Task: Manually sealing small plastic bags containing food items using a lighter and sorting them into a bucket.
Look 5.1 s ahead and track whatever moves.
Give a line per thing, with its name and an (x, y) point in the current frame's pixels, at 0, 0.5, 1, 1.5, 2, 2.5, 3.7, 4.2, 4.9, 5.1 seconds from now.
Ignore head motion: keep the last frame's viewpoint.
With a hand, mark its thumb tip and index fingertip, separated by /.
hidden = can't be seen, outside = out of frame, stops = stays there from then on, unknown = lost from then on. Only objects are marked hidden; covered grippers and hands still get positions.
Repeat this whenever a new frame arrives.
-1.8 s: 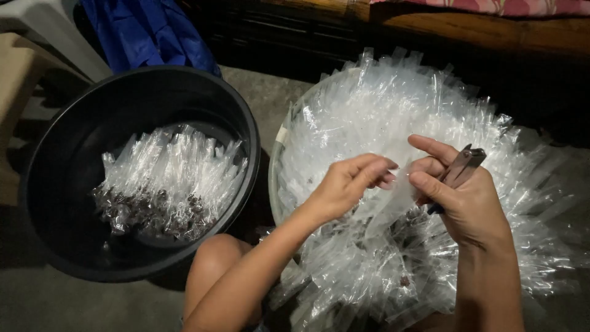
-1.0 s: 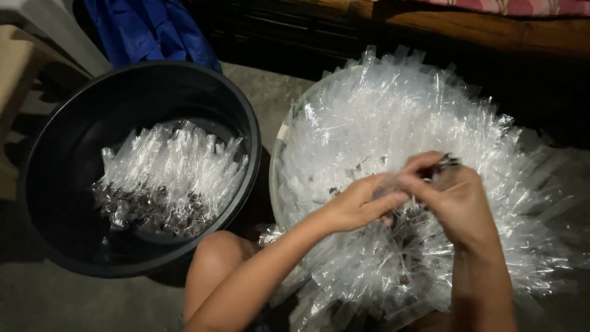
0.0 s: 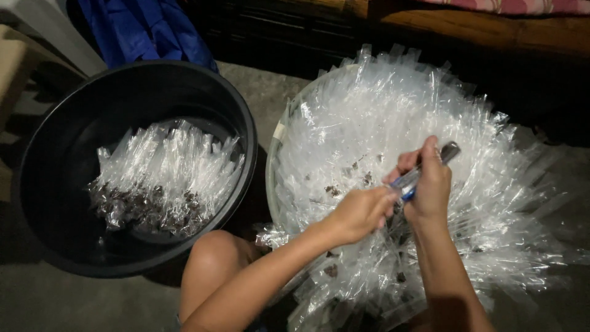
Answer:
metal stapler with blue tips: (424, 169) (505, 177) (461, 196) (452, 182) (441, 165) (449, 163) (431, 174) (508, 170) (479, 170) (462, 169)
bunch of clear plastic packets: (398, 187) (260, 173) (219, 173) hidden hidden hidden hidden hidden hidden hidden
bunch of clear plastic packets: hidden hidden hidden hidden hidden (390, 178) (379, 193) (422, 161) (409, 189) (401, 194)
left hand: (393, 197)/(389, 215) (263, 184)/(268, 188) (221, 201)/(215, 174) (239, 205)/(234, 177) (283, 224)/(279, 224) (293, 167)/(294, 160) (380, 200)/(383, 181) (300, 148)/(279, 140) (365, 136)/(370, 127) (394, 171)/(401, 154)
right hand: (439, 138)/(412, 165) (525, 161)/(522, 163) (447, 197)/(449, 168) (295, 300)/(296, 296) (409, 159)/(415, 148) (410, 160)/(412, 152) (394, 184)/(393, 176) (457, 157)/(467, 153) (432, 171)/(436, 169) (423, 176)/(423, 152)

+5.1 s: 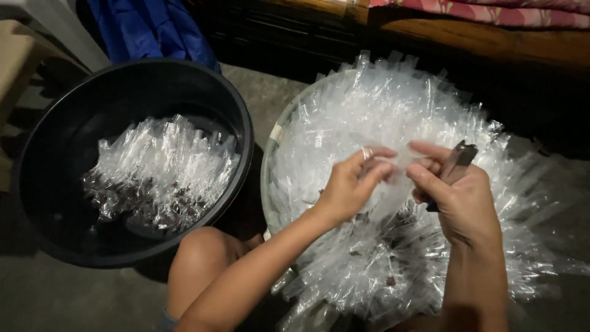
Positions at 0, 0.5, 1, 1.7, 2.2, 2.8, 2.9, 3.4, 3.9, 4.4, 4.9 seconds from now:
metal stapler with blue tips: (454, 168) (460, 174) (449, 173) (448, 166) (411, 170) (467, 156) (425, 153) (348, 162) (466, 156) (447, 170) (440, 163)
bunch of clear plastic packets: (392, 192) (392, 205) (385, 202) (389, 178) (380, 186) (208, 109) (182, 125) hidden hidden hidden hidden
bunch of clear plastic packets: hidden hidden hidden hidden hidden hidden hidden hidden (403, 160) (394, 166) (384, 176)
left hand: (386, 168)/(393, 152) (369, 203)/(399, 171) (369, 198)/(390, 193) (378, 190)/(383, 213) (370, 195)/(369, 212) (205, 143)/(203, 144) (193, 160)/(175, 154) (259, 139)/(255, 125) (321, 120)/(320, 122) (348, 126)/(354, 118) (375, 169)/(371, 147)
right hand: (414, 174)/(416, 150) (421, 179)/(414, 150) (406, 180)/(405, 168) (413, 151)/(418, 148) (429, 143)/(391, 160) (441, 146)/(443, 150) (407, 156)/(411, 155) (340, 173)/(347, 172) (431, 149)/(434, 142) (412, 157)/(416, 156) (407, 157)/(411, 136)

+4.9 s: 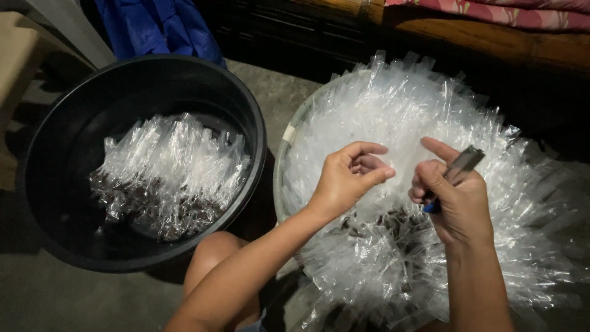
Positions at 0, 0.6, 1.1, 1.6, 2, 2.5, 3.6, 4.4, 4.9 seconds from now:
metal stapler with blue tips: (458, 172) (462, 177) (448, 181) (564, 210) (555, 186) (491, 179) (441, 172) (318, 168) (448, 165)
bunch of clear plastic packets: (398, 183) (401, 187) (389, 201) (487, 186) (456, 182) (425, 193) (403, 210) (190, 161) hidden
left hand: (390, 176)/(386, 153) (386, 170)/(373, 129) (394, 189)/(395, 144) (372, 201)/(381, 184) (381, 148)/(385, 151) (414, 187)/(424, 185) (405, 226)/(399, 227) (189, 180)/(184, 175) (324, 127)/(309, 128)
right hand: (424, 165)/(427, 142) (420, 180)/(420, 164) (410, 185)/(410, 179) (542, 185)/(554, 176) (506, 176)/(518, 170) (446, 181)/(445, 169) (446, 143)/(431, 170) (312, 179)/(322, 162) (420, 160)/(420, 160)

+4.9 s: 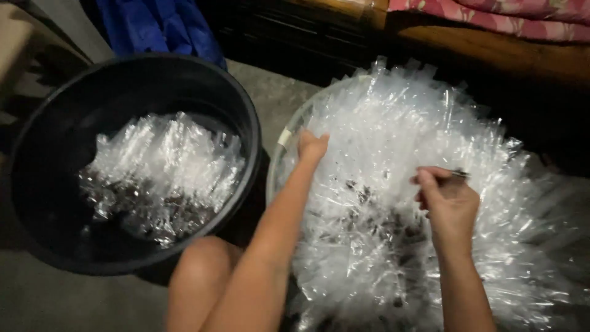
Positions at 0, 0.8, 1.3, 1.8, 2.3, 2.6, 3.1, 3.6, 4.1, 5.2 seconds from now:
metal stapler with blue tips: (452, 179) (481, 184) (507, 190) (486, 193) (478, 193) (497, 194) (485, 199) (462, 198) (443, 189) (491, 204)
bunch of clear plastic packets: (398, 184) (414, 194) (424, 190) (412, 210) (407, 211) (417, 202) (407, 225) (405, 213) (407, 191) (225, 159)
left hand: (326, 135)/(311, 135) (408, 157)/(403, 145) (404, 166)/(404, 161) (417, 194)/(420, 188) (411, 198)/(415, 190) (399, 180)/(402, 177) (414, 208)/(417, 202) (422, 253)/(422, 180) (411, 201)/(411, 217) (219, 186)/(214, 164)
right hand: (424, 173)/(423, 173) (435, 180)/(442, 156) (457, 180)/(465, 173) (443, 194)/(441, 185) (433, 197)/(432, 187) (446, 197)/(453, 188) (435, 202)/(435, 192) (415, 211)/(415, 203) (417, 175)/(422, 158) (510, 185)/(504, 174)

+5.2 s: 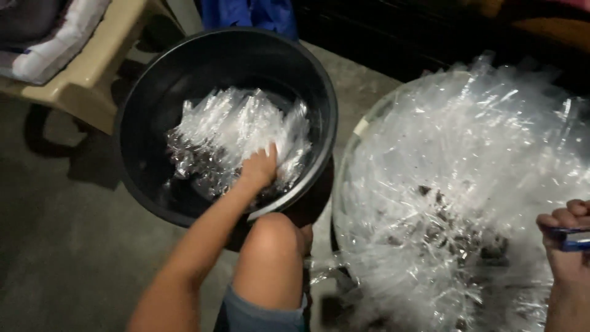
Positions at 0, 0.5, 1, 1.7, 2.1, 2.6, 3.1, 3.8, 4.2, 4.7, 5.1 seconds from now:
metal stapler with blue tips: (570, 239) (459, 279) outside outside (398, 323) (358, 281) (359, 292) (389, 318) stops
left hand: (271, 164)/(270, 143) (370, 225)/(385, 202) outside/(474, 315) outside (412, 317)/(427, 304) (368, 270)/(382, 255) (373, 282)/(387, 269) (408, 315)/(423, 305) (402, 313)/(418, 305) (409, 315)/(417, 306) (410, 316)/(418, 307)
right hand: outside (439, 264)/(448, 266) outside outside outside outside outside outside outside outside outside

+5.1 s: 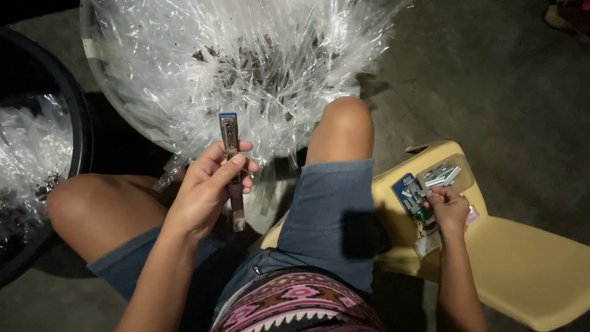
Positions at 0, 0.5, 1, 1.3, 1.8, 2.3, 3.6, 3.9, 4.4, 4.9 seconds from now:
metal stapler with blue tips: (233, 172) (238, 171) (239, 143) (240, 142) (238, 210) (238, 208) (236, 213) (235, 208) (227, 208) (229, 210)
strip of staples: (430, 191) (434, 172) (290, 137) (253, 143) (239, 163) (239, 158) hidden hidden hidden hidden
left hand: (239, 156)/(248, 147) (244, 154)/(255, 157) (233, 146)/(249, 177) (234, 147)/(248, 176) (242, 175)/(256, 156) (239, 175)/(255, 153) (243, 187)/(263, 166) (240, 183)/(263, 157) (232, 179)/(256, 146) (234, 180)/(260, 156)
right hand: (427, 194)/(430, 189) (445, 171)/(452, 168) (304, 142)/(299, 124) (267, 145)/(259, 129) (252, 164)/(239, 158) (253, 155)/(239, 147) (251, 174)/(242, 173) (271, 175)/(248, 175) (262, 180)/(237, 170) (265, 173)/(248, 169)

